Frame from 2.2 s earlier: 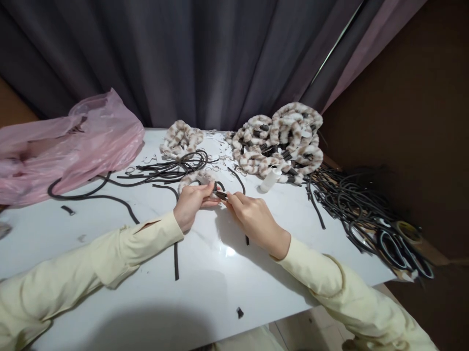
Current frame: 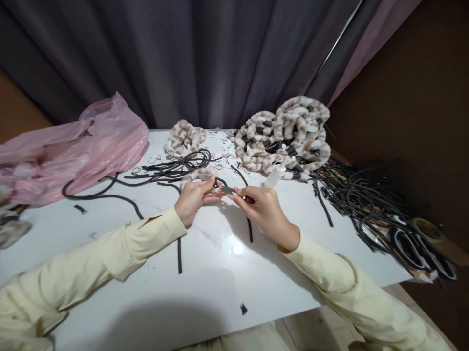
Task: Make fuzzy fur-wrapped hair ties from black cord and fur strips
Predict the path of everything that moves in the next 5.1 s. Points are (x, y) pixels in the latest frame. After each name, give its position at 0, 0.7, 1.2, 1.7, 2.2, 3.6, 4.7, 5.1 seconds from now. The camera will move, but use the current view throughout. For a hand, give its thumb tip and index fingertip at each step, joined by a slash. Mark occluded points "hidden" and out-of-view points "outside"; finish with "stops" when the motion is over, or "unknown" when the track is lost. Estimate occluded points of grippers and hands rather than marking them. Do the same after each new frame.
pink-handled thread snips: (236, 194) (230, 194) (227, 194) (226, 191) (224, 191) (232, 190) (230, 187) (225, 188)
left hand: (217, 177)/(222, 184) (217, 177)/(222, 185) (217, 177)/(224, 185) (217, 176)/(222, 183) (216, 177)/(220, 184) (213, 173)/(219, 180) (212, 172)/(216, 175) (213, 173)/(216, 176)
right hand: (231, 196)/(238, 206) (228, 198)/(229, 199) (229, 200)/(230, 199) (226, 195)/(227, 197) (227, 196)/(228, 199) (226, 190)/(230, 202) (224, 189)/(230, 200) (222, 190)/(225, 200)

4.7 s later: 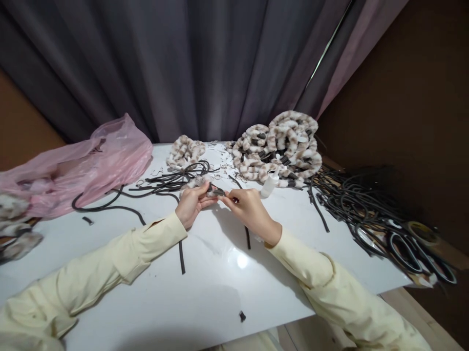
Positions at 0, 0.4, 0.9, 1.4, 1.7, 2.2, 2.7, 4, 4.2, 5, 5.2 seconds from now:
spotted fur ring with white tag: (198, 185) (198, 186) (197, 186) (197, 185) (197, 185) (196, 185) (196, 185) (197, 185) (198, 185) (195, 201) (194, 201)
pink-handled thread snips: (227, 196) (223, 196) (224, 196) (223, 201) (222, 202) (216, 202) (224, 200) (229, 199) (227, 200) (280, 218) (292, 223)
left hand: (211, 182)/(214, 185) (212, 183)/(214, 185) (211, 181)/(213, 185) (212, 182)/(218, 194) (211, 185)/(216, 195) (207, 185)/(210, 191) (208, 184)/(215, 192) (209, 183)/(217, 193) (209, 184)/(217, 194) (177, 187)/(181, 198) (172, 186)/(187, 195)
right hand: (222, 197)/(228, 208) (220, 199)/(224, 208) (219, 197)/(224, 206) (221, 203)/(228, 210) (221, 204)/(223, 210) (216, 203)/(216, 205) (222, 203)/(227, 210) (222, 203)/(227, 208) (222, 204)/(226, 211) (271, 216)/(271, 214) (282, 220)/(283, 222)

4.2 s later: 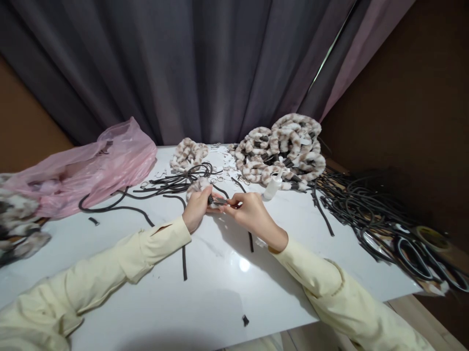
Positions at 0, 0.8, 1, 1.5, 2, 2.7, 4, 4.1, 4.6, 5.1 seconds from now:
spotted fur ring with white tag: (201, 187) (198, 203) (197, 203) (199, 203) (159, 169) (133, 151) (197, 267) stops
pink-handled thread snips: (230, 203) (284, 221) (296, 227) (291, 227) stops
length of black cord: (184, 251) (184, 251) (184, 251) (184, 251) (184, 251) (187, 222) (213, 229) (212, 231) (216, 229) (216, 226)
left hand: (212, 186)/(220, 196) (180, 190)/(184, 200) (176, 188)/(190, 198) (191, 203)/(176, 214) (158, 154)/(154, 159) (144, 122)/(144, 141) (215, 223)/(208, 236) (214, 216)/(212, 237) (215, 224)/(212, 235) (208, 232)/(211, 230)
right hand: (224, 207)/(229, 213) (274, 219)/(274, 217) (286, 224)/(286, 225) (277, 206)/(271, 202) (200, 196)/(196, 196) (190, 230)/(190, 235) (231, 222)/(219, 231) (227, 223)/(216, 231) (229, 218)/(220, 230) (224, 218)/(219, 226)

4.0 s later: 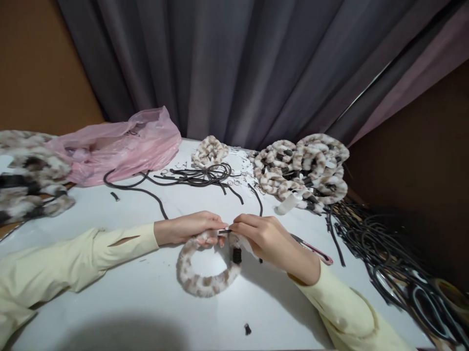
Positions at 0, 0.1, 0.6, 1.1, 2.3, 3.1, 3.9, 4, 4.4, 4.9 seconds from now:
spotted fur ring with white tag: (209, 264) (209, 264) (211, 262) (212, 265) (214, 230) (219, 236) (220, 265) (220, 265) (225, 264) (220, 256)
length of black cord: (229, 231) (228, 232) (232, 231) (231, 228) (251, 213) (233, 224) (254, 234) (250, 210) (228, 219) (231, 214)
left hand: (233, 226)/(223, 237) (233, 218)/(226, 238) (234, 226)/(226, 236) (222, 232)/(225, 231) (221, 216)/(221, 210) (220, 222)/(212, 231) (227, 247)/(231, 252) (226, 247)/(229, 250) (223, 257)/(228, 258) (225, 240)/(234, 234)
right hand: (248, 228)/(233, 234) (243, 228)/(230, 234) (246, 224)/(233, 233) (242, 222)/(233, 229) (225, 232)/(218, 208) (233, 233)/(233, 245) (236, 219)/(231, 216) (246, 206)/(240, 202) (228, 259)/(234, 252) (227, 234)/(234, 244)

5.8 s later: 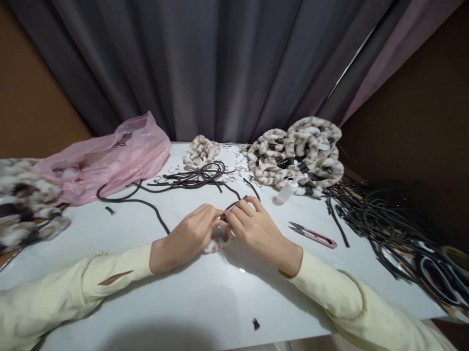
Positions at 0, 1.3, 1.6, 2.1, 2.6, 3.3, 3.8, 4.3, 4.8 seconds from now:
spotted fur ring with white tag: (218, 234) (215, 201) (216, 205) (220, 221) (219, 215) (213, 204) (216, 212) (226, 230) (217, 206)
length of black cord: (230, 207) (217, 193) (224, 189) (233, 191) (233, 185) (216, 196) (220, 198) (235, 184) (220, 196)
left hand: (218, 219)/(225, 222) (216, 178)/(217, 189) (217, 181)/(220, 184) (228, 190)/(226, 200) (228, 189)/(227, 199) (215, 178)/(217, 186) (220, 185)/(220, 194) (232, 198)/(237, 199) (218, 177)/(214, 186)
right hand: (227, 220)/(228, 222) (224, 201)/(225, 212) (244, 190)/(234, 195) (243, 182)/(228, 188) (234, 185)/(226, 187) (235, 222)/(226, 225) (241, 205)/(229, 211) (239, 180)/(231, 186) (242, 194)/(226, 194)

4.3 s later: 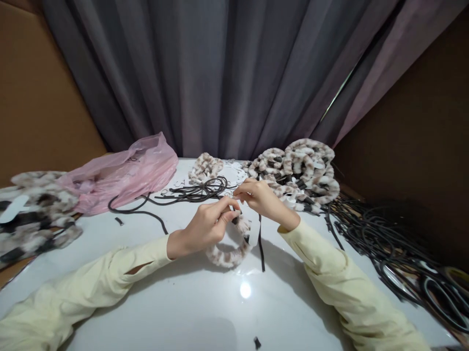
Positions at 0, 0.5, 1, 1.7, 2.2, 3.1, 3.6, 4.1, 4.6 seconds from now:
spotted fur ring with white tag: (229, 242) (220, 220) (218, 214) (221, 230) (229, 241) (217, 202) (219, 207) (218, 210) (224, 225)
length of black cord: (237, 199) (223, 210) (218, 210) (227, 207) (234, 208) (220, 195) (221, 200) (222, 203) (230, 207)
left hand: (234, 212)/(238, 213) (221, 192)/(217, 200) (221, 189)/(217, 194) (226, 202)/(225, 207) (233, 208)/(229, 213) (219, 192)/(213, 193) (222, 190)/(217, 194) (224, 195)/(222, 199) (229, 200)/(227, 207)
right hand: (241, 196)/(233, 201) (243, 208)/(229, 208) (218, 206)/(225, 217) (244, 206)/(236, 210) (239, 205)/(231, 212) (219, 202)/(215, 202) (218, 207)/(224, 220) (227, 213)/(227, 223) (241, 201)/(233, 207)

